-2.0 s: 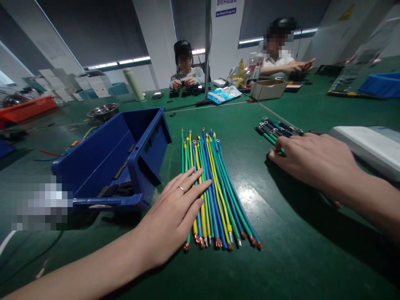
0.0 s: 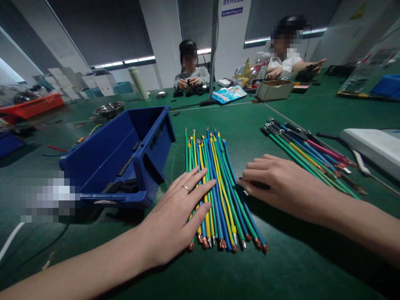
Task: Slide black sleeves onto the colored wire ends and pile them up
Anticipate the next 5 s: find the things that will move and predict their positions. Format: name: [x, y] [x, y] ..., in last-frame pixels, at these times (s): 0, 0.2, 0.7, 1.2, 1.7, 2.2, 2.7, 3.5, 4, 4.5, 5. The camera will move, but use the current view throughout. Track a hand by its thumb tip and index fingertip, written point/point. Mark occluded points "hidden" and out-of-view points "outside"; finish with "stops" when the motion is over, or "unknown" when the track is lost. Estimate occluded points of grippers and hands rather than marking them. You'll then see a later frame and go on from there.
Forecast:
blue wire with ring terminal: [239, 197] [241, 198] [261, 176] [262, 158] [235, 181] [262, 198] [276, 199] [272, 189] [281, 191] [273, 185] [276, 186]
left hand: [209, 204]/[217, 183] [209, 203]/[218, 182] [208, 204]/[217, 183] [205, 192]/[212, 178] [192, 183]/[194, 205] [207, 200]/[217, 225] [209, 212]/[204, 233] [203, 202]/[215, 190] [206, 212]/[222, 203] [183, 206]/[197, 178] [143, 146]/[148, 150]
right hand: [242, 184]/[249, 191] [239, 184]/[238, 188] [256, 174]/[250, 169] [255, 161]/[253, 157] [252, 182]/[236, 181] [252, 201]/[227, 197] [257, 204]/[228, 201] [248, 195]/[233, 192] [257, 197]/[234, 195] [248, 195]/[239, 191] [247, 196]/[238, 191]

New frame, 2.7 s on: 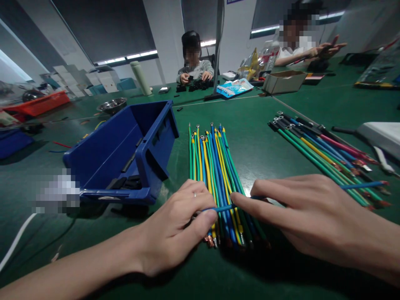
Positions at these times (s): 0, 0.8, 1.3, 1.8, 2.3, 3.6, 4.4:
blue wire with ring terminal: [288, 199] [283, 188] [294, 191] [284, 184] [288, 185] [291, 175] [286, 177]
left hand: [214, 210]/[208, 232] [207, 200]/[220, 188] [211, 210]/[228, 202] [187, 204]/[202, 176] [145, 142]/[150, 146] unknown
right hand: [266, 203]/[234, 200] [256, 194]/[240, 190] [265, 196]/[240, 194] [255, 193]/[246, 190] [255, 195]/[245, 189] [259, 179]/[253, 178] [259, 184]/[243, 182]

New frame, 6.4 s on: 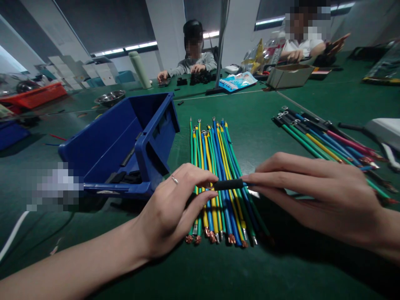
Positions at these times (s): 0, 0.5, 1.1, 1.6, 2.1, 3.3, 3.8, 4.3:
blue wire with ring terminal: [294, 178] [292, 173] [289, 183] [290, 181] [291, 181] [288, 170] [294, 179] [295, 179]
left hand: [208, 193]/[217, 182] [205, 188]/[214, 191] [205, 186]/[212, 196] [208, 187]/[217, 184] [206, 186]/[217, 186] [208, 185]/[215, 180] [205, 186]/[218, 175] [208, 186]/[219, 181]
right hand: [260, 182]/[244, 182] [258, 181]/[247, 179] [255, 186]/[228, 181] [253, 187]/[231, 177] [253, 188]/[237, 183] [255, 181]/[246, 179] [252, 186]/[237, 178] [254, 187]/[233, 180]

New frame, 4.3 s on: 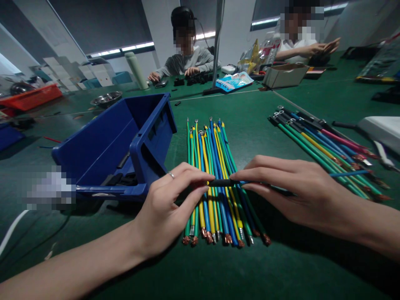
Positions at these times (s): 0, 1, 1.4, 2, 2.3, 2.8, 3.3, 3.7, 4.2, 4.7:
blue wire with ring terminal: [289, 178] [287, 181] [286, 182] [283, 171] [293, 170] [289, 171] [280, 165] [271, 161] [278, 155] [284, 182]
black sleeve: [222, 182] [222, 187] [223, 190] [225, 181] [222, 181] [223, 181] [215, 180] [213, 176] [227, 120] [253, 132]
left hand: [205, 186]/[215, 181] [206, 188]/[215, 188] [206, 192]/[219, 189] [201, 188]/[216, 185] [202, 186]/[212, 181] [202, 190]/[210, 174] [196, 186]/[204, 175] [193, 182]/[203, 176] [200, 182]/[208, 168] [209, 192]/[214, 169]
right hand: [250, 186]/[229, 180] [254, 185]/[228, 182] [256, 183]/[229, 183] [251, 184]/[237, 180] [251, 182]/[241, 182] [259, 181]/[237, 181] [261, 176]/[232, 173] [273, 168]/[240, 166] [266, 151]/[282, 163] [265, 162]/[270, 159]

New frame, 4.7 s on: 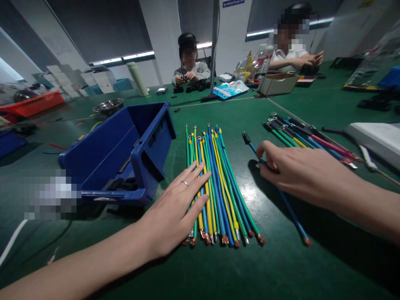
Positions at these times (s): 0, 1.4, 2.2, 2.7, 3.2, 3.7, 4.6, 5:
blue wire with ring terminal: [277, 185] [300, 162] [303, 161] stops
black sleeve: [247, 138] [264, 127] stops
left hand: [207, 195]/[211, 173] [207, 197]/[213, 176] [211, 202]/[213, 175] [212, 205]/[214, 176] [214, 206]/[214, 175] [214, 205]/[211, 175] [201, 192]/[207, 170] [202, 193]/[209, 174]
right hand: [260, 166]/[265, 164] [271, 151]/[281, 154] [234, 250]/[214, 186] [231, 238]/[215, 188] [224, 246]/[215, 190] [219, 245]/[212, 192] [209, 244]/[204, 196] [210, 230]/[207, 207]

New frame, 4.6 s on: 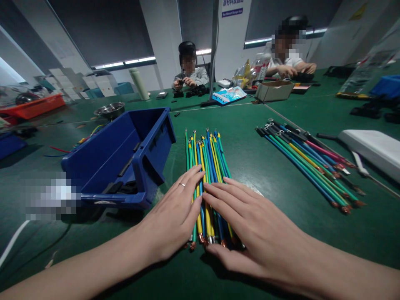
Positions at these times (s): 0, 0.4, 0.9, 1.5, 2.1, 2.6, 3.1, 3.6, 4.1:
blue wire with square terminal: hidden [205, 189] [205, 189] [204, 189] [202, 187] [208, 180] [231, 146] [252, 144] [249, 154]
left hand: [200, 196]/[206, 174] [200, 197]/[208, 178] [198, 194]/[208, 177] [198, 196]/[206, 172] [193, 208]/[206, 173] [202, 208]/[202, 168] [214, 210]/[208, 177] stops
right hand: [207, 247]/[202, 200] [208, 233]/[205, 211] [208, 243]/[201, 216] [211, 239]/[200, 213] [209, 253]/[198, 225] [214, 213]/[207, 203] [234, 173]/[231, 148] [248, 148]/[244, 155] [237, 157]/[236, 164]

